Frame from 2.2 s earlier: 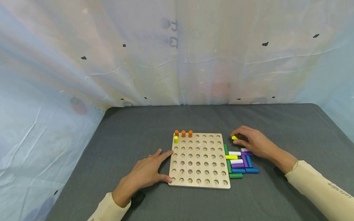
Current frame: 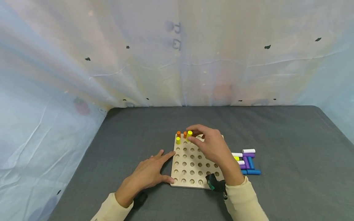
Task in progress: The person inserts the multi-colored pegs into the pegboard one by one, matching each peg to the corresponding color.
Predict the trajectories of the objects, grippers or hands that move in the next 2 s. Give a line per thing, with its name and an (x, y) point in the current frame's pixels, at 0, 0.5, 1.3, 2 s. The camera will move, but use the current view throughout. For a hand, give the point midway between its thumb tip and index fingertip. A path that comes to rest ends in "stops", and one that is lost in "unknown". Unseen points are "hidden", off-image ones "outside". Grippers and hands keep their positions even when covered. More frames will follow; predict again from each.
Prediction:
yellow peg: (190, 134) (185, 136) (185, 140) (185, 140)

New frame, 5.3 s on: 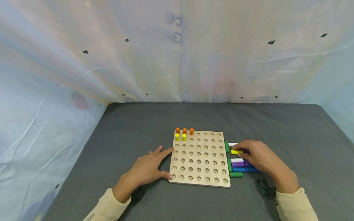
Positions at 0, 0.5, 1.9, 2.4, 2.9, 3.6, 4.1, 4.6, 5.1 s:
yellow peg: (237, 152) (237, 149) (235, 143) (220, 139) (203, 136) (194, 136) (190, 138) stops
right hand: (233, 154) (234, 149) (232, 144) (217, 140) (201, 135) (191, 135) (186, 138) stops

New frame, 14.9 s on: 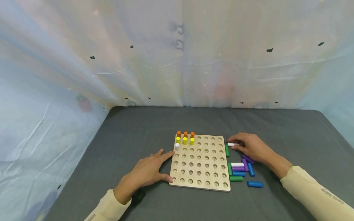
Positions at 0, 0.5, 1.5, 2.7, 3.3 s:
white peg: (233, 144) (233, 144) (233, 142) (205, 138) (188, 143)
right hand: (228, 145) (228, 146) (229, 143) (203, 138) (185, 142)

